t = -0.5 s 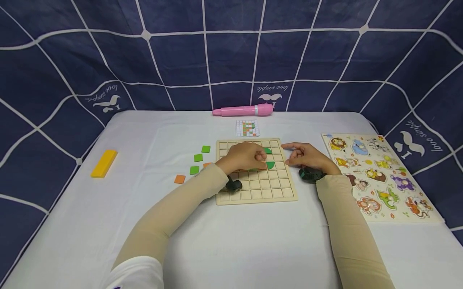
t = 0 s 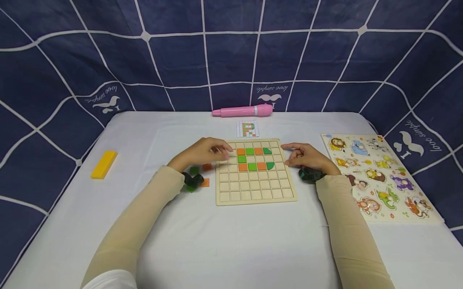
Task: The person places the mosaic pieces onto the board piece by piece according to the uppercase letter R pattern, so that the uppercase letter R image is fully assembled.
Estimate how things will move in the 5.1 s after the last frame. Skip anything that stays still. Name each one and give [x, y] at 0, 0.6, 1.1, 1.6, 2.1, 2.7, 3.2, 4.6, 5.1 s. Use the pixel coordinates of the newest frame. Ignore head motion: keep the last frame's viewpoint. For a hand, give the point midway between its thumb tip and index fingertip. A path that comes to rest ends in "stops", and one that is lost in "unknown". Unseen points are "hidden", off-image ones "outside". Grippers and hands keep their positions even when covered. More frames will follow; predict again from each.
light green square tile: [198, 159] [198, 159] [198, 159] [198, 159] [198, 157] [195, 154] [204, 143] [268, 154] [269, 157]
left hand: [226, 156] [185, 143] [187, 149] [191, 157] [190, 159] [186, 155] [196, 145] [264, 157] [265, 158]

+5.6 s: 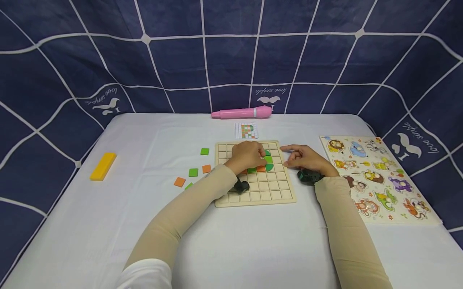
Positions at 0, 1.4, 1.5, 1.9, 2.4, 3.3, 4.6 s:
light green square tile: [193, 173] [193, 173] [193, 173] [193, 173] [193, 173] [195, 171] [231, 173]
left hand: [264, 161] [211, 164] [206, 163] [191, 163] [186, 171] [186, 174] [224, 176]

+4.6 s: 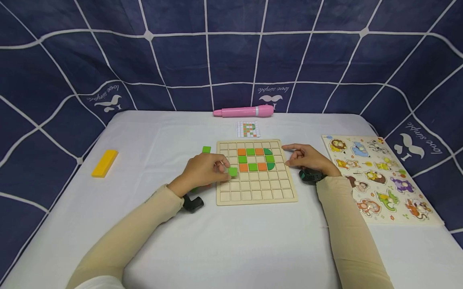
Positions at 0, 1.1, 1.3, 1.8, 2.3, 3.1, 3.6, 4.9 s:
light green square tile: [233, 172] [244, 175] stops
orange square tile: [181, 180] [181, 180] [181, 180] [181, 180] [181, 180] [181, 180] [181, 180] [207, 165]
left hand: [225, 175] [237, 179] [237, 179] [224, 178] [185, 172] [172, 180] [173, 183] [199, 169]

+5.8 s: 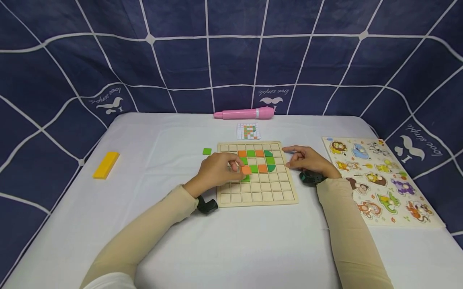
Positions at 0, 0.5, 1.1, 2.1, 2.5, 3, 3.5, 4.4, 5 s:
orange square tile: [246, 170] [253, 175] stops
orange square tile: [209, 169] [209, 169] [209, 169] [209, 169] [209, 169] [209, 169] [209, 169] [207, 167] [209, 159]
left hand: [241, 173] [248, 179] [250, 181] [237, 173] [212, 167] [198, 163] [202, 167] [200, 168] [202, 162]

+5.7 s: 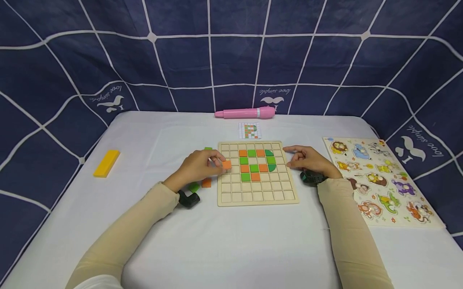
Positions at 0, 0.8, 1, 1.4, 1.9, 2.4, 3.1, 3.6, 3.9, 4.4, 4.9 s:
orange square tile: [226, 165] [246, 183] stops
left hand: [221, 168] [240, 186] [241, 189] [241, 190] [235, 177] [214, 150] [201, 148] [201, 152] [200, 152] [200, 151] [202, 148]

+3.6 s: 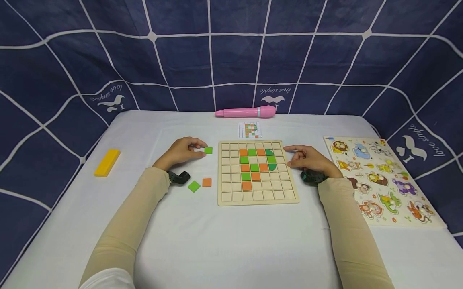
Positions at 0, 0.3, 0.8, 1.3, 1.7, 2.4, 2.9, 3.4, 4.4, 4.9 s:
light green square tile: [208, 150] [207, 150] [207, 149] [209, 145] [219, 151] [240, 177] [247, 191] [248, 195] stops
left hand: [201, 151] [200, 151] [200, 150] [203, 147] [213, 153] [234, 180] [241, 196] [242, 200] [229, 181] [206, 177]

